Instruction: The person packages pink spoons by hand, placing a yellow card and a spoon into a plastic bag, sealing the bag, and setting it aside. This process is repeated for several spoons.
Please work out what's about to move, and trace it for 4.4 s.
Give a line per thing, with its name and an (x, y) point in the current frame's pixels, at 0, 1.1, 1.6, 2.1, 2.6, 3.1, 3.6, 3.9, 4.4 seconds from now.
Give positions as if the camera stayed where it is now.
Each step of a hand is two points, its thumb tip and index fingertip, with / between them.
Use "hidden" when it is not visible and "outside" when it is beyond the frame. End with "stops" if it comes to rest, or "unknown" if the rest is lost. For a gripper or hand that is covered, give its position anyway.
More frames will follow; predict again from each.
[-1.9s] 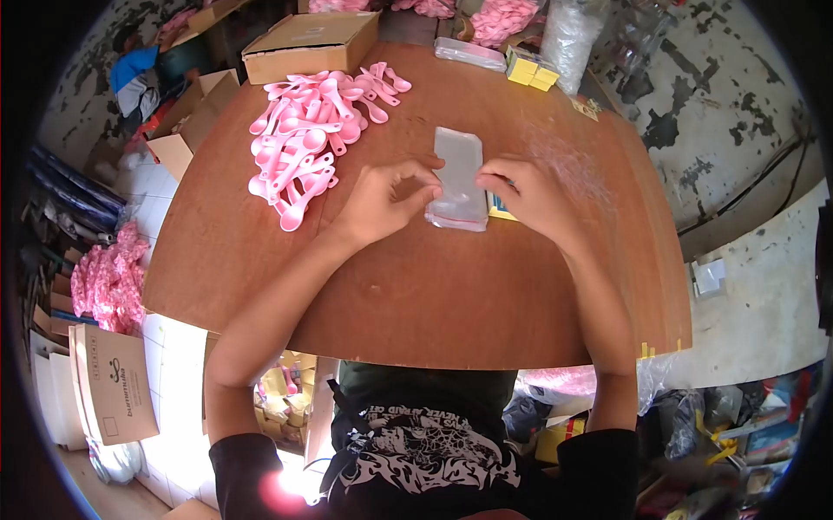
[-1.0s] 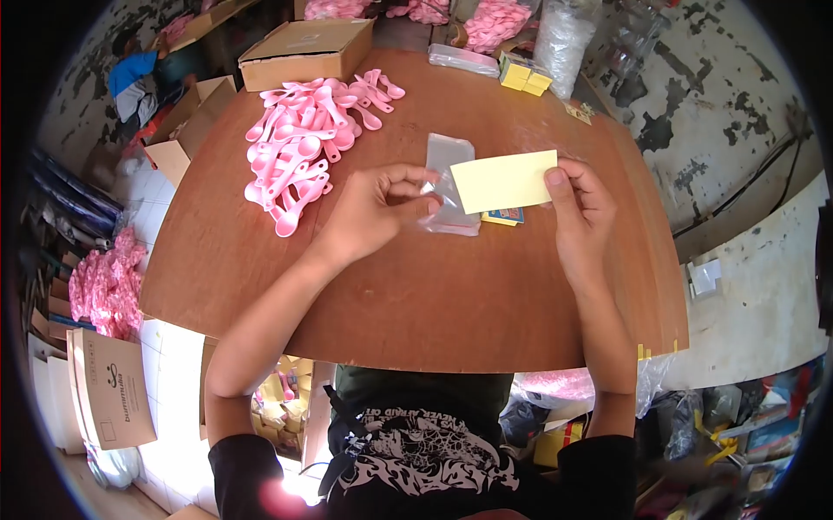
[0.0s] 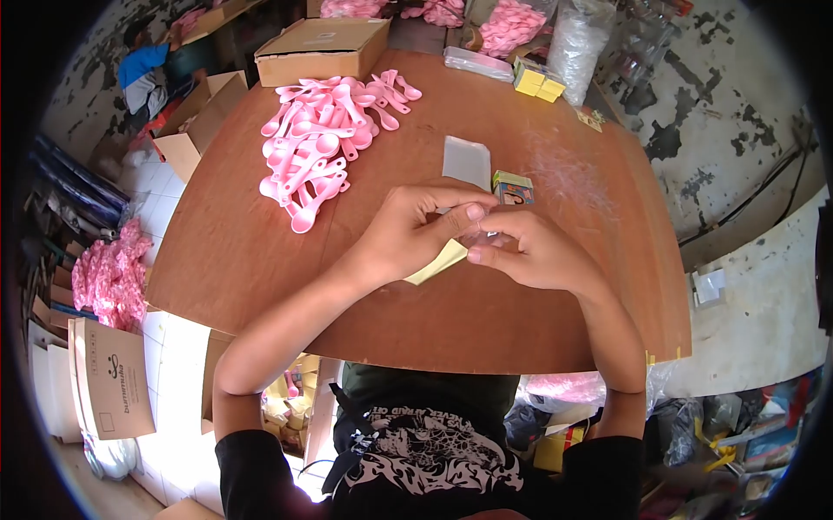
clear plastic bag: (442, 251) (402, 248) (417, 244) (431, 245) (436, 262) (451, 264) (444, 237) (455, 244) (469, 225)
yellow printed card: (437, 260) (388, 268) (406, 260) (423, 258) (423, 278) (437, 281) (437, 256) (449, 264) (470, 247)
pink plastic spoon: (383, 116) (386, 135) (492, 149) (466, 177) (455, 244) (472, 262) (460, 226) (473, 236) (477, 219)
left hand: (479, 210)/(491, 194) (432, 257)/(441, 227) (440, 237)/(443, 212) (450, 193)/(459, 195) (453, 212)/(464, 197) (457, 235)/(473, 220) (433, 192)/(448, 168) (446, 208)/(454, 167) (468, 253)/(464, 187)
right hand: (474, 245)/(466, 235) (397, 143)/(402, 134) (497, 133)/(515, 96) (467, 168)/(487, 128) (471, 199)/(475, 197) (492, 214)/(499, 208) (596, 170)/(600, 163) (484, 201)/(485, 192) (500, 172)/(497, 173)

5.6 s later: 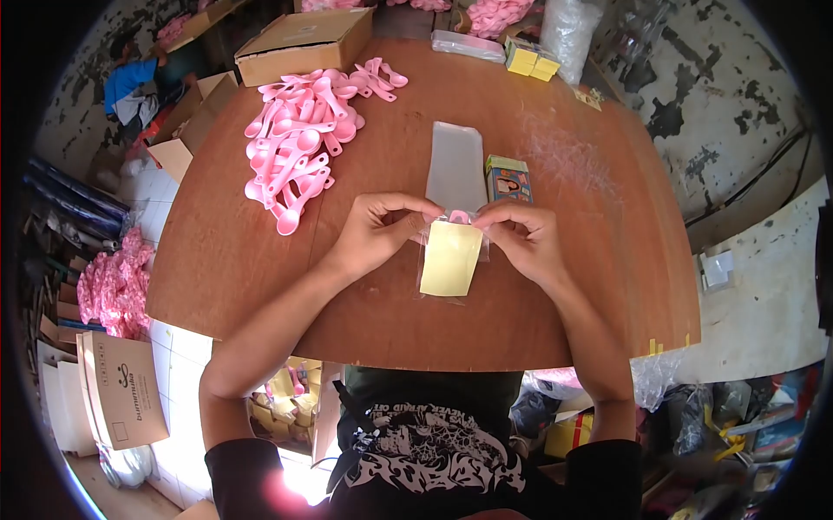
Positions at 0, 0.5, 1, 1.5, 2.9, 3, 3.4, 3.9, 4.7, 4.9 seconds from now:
clear plastic bag: (452, 255) (448, 251) (402, 394) hidden hidden hidden hidden hidden hidden hidden
yellow printed card: (450, 259) (448, 257) (405, 399) hidden hidden hidden hidden hidden hidden hidden
pink plastic spoon: (458, 220) (457, 215) (409, 392) hidden hidden hidden hidden hidden hidden hidden
clear plastic bag: (456, 166) (456, 166) (456, 166) (452, 175) (426, 182) (421, 176) (413, 192) (426, 229) (421, 257) (390, 252)
yellow printed card: (509, 182) (509, 182) (509, 182) hidden (505, 184) (505, 185) (517, 173) (471, 197) (414, 271) (386, 268)
left hand: (425, 214)/(437, 211) (437, 229)/(440, 208) (394, 413)/(411, 389) (311, 400)/(309, 375) (421, 191)/(414, 175) (419, 182)/(410, 162) (414, 174)/(417, 154) (449, 221)/(457, 197) (470, 206)/(483, 183) (419, 253)/(423, 213)
right hand: (487, 219)/(475, 218) (471, 237)/(470, 223) (489, 255)/(488, 234) (460, 203)/(462, 194) (515, 205)/(512, 192) (518, 210)/(515, 196) (545, 169)/(545, 164) (513, 162)/(507, 163) (458, 244)/(449, 234) (435, 159)/(422, 161)

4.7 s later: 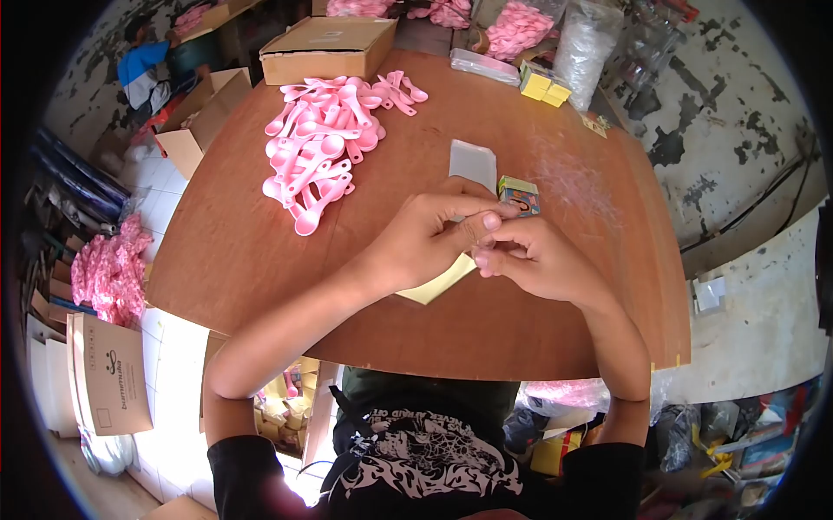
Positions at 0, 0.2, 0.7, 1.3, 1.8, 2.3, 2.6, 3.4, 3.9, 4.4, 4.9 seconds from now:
clear plastic bag: (449, 265) (417, 259) (398, 271) (398, 266) (420, 289) (421, 291) (427, 273) (433, 265) (440, 249) (436, 242) (448, 251)
yellow printed card: (439, 278) (409, 274) (395, 283) (395, 284) (401, 304) (403, 303) (409, 288) (420, 280) (430, 265) (428, 267) (437, 278)
pink plastic spoon: hidden hidden hidden hidden hidden hidden (392, 168) (399, 181) (504, 150) (455, 196) (466, 232)
pink plastic spoon: hidden hidden hidden hidden (373, 157) (364, 195) stops
pink plastic spoon: hidden hidden hidden hidden (396, 199) (388, 225) stops
left hand: (496, 221)/(508, 201) (443, 262)/(448, 225) (421, 275)/(431, 252) (420, 276)/(430, 249) (430, 307)/(445, 291) (434, 307)/(453, 293) (444, 289)/(455, 272) (447, 280)/(456, 259) (458, 256)/(462, 235) (434, 201)/(450, 222) (454, 212)/(460, 196)
right hand: (481, 256)/(472, 246) (462, 176)/(448, 176) (388, 83)/(391, 70) (380, 89)/(379, 94) (385, 144)/(393, 137) (395, 174)/(399, 171) (455, 149)/(444, 142) (402, 180)/(396, 171) (510, 140)/(532, 108) (461, 179)/(469, 156) (481, 200)/(479, 190)

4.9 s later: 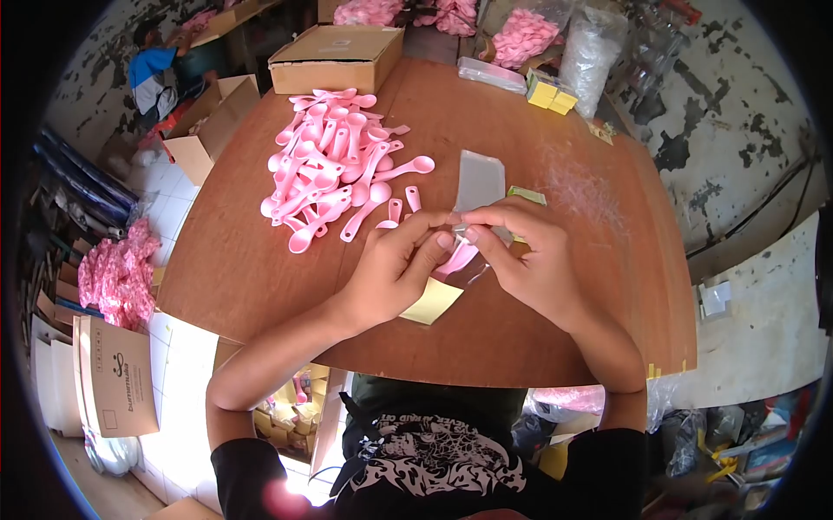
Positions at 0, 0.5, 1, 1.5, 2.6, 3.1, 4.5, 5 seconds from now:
clear plastic bag: (440, 277) (481, 303) (483, 282) (510, 265) (483, 280) (477, 295) (264, 408) hidden
yellow printed card: (431, 300) (471, 319) (475, 307) (504, 286) (478, 310) (474, 305) (263, 418) hidden
pink plastic spoon: (457, 259) (494, 298) (511, 265) (533, 258) (485, 270) (481, 266) hidden hidden
left hand: (448, 236)/(454, 219) (478, 279)/(496, 254) (478, 242)/(490, 217) (497, 255)/(493, 198) (470, 255)/(476, 250) (457, 254)/(469, 251) (266, 404)/(275, 391) (322, 386)/(323, 381)
right hand: (473, 226)/(470, 216) (518, 249)/(521, 249) (605, 187)/(597, 179) (535, 220)/(533, 213) (497, 260)/(491, 248) (510, 261)/(501, 257) (551, 371)/(548, 356) (502, 404)/(505, 392)

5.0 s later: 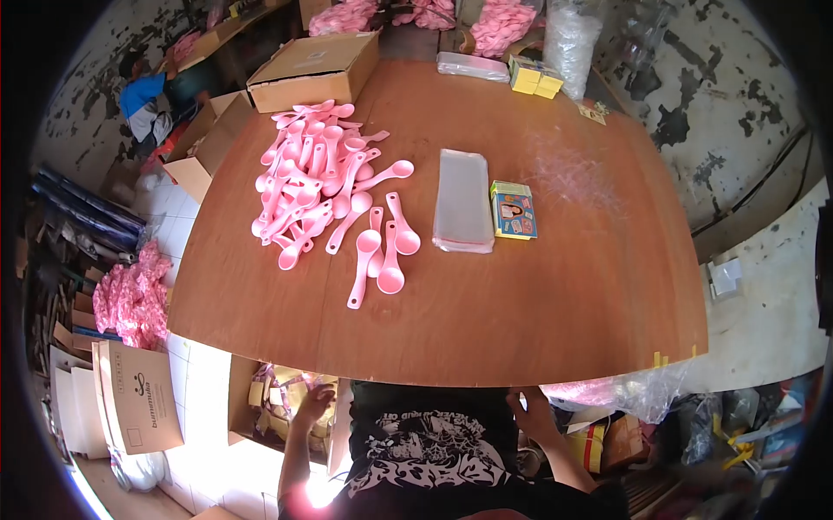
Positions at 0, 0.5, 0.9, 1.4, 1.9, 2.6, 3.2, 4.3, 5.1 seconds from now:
left hand: (332, 390)/(333, 385) (360, 382)/(364, 378) (363, 363)/(367, 361) (361, 362)/(364, 361) (356, 386)/(360, 385) (356, 378)/(361, 379) (355, 396)/(360, 397) (324, 467)/(323, 470) (359, 277)/(371, 259)
right hand: (502, 401)/(505, 389) (508, 425)/(507, 434) (509, 412)/(507, 422) (505, 416)/(504, 425) (505, 425)/(505, 434) (514, 411)/(514, 420) (501, 426)/(502, 433) (506, 465)/(510, 462) (468, 232)/(470, 225)

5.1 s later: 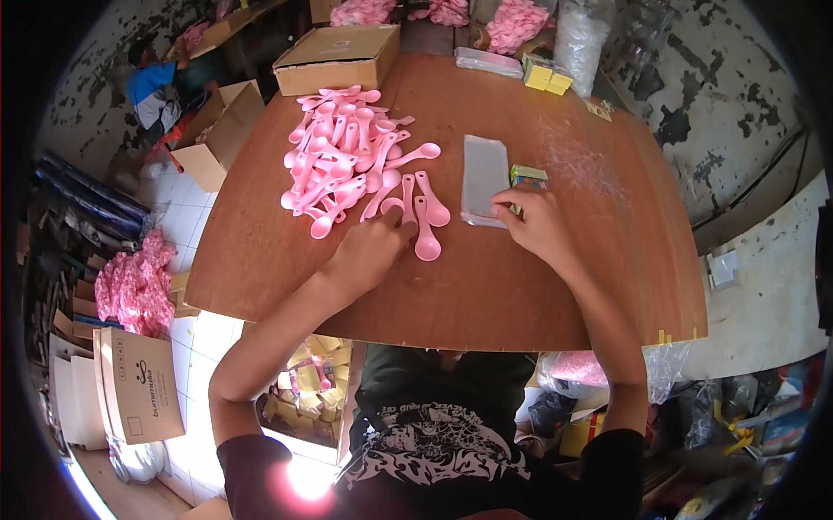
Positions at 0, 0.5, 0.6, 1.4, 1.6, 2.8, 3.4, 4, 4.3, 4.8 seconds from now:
clear plastic bag: (485, 181) (486, 181) (485, 181) (462, 223) (460, 220) (455, 263) (468, 244) (452, 211) (403, 185) (411, 195)
yellow printed card: (528, 179) (528, 179) (528, 179) (530, 190) (529, 191) (497, 204) (468, 249) (438, 237) (394, 210) (399, 226)
pink plastic spoon: (432, 200) (432, 200) (432, 200) (432, 200) (432, 200) (432, 200) (432, 200) (430, 198) (429, 198) (471, 208)
left hand: (394, 244)/(406, 227) (438, 214)/(446, 202) (446, 210)/(453, 198) (477, 213)/(480, 201) (475, 199)/(474, 181) (484, 226)/(482, 226) (494, 210)/(494, 213) (480, 207)/(484, 161) (433, 168)/(430, 136) (437, 192)/(435, 157)
right hand: (497, 204)/(499, 198) (500, 192)/(500, 191) (503, 191)/(502, 190) (539, 203)/(539, 195) (542, 207)/(540, 195) (522, 178)/(519, 174) (498, 213)/(495, 204) (488, 186)/(475, 185) (447, 222)/(433, 222) (478, 215)/(463, 203)

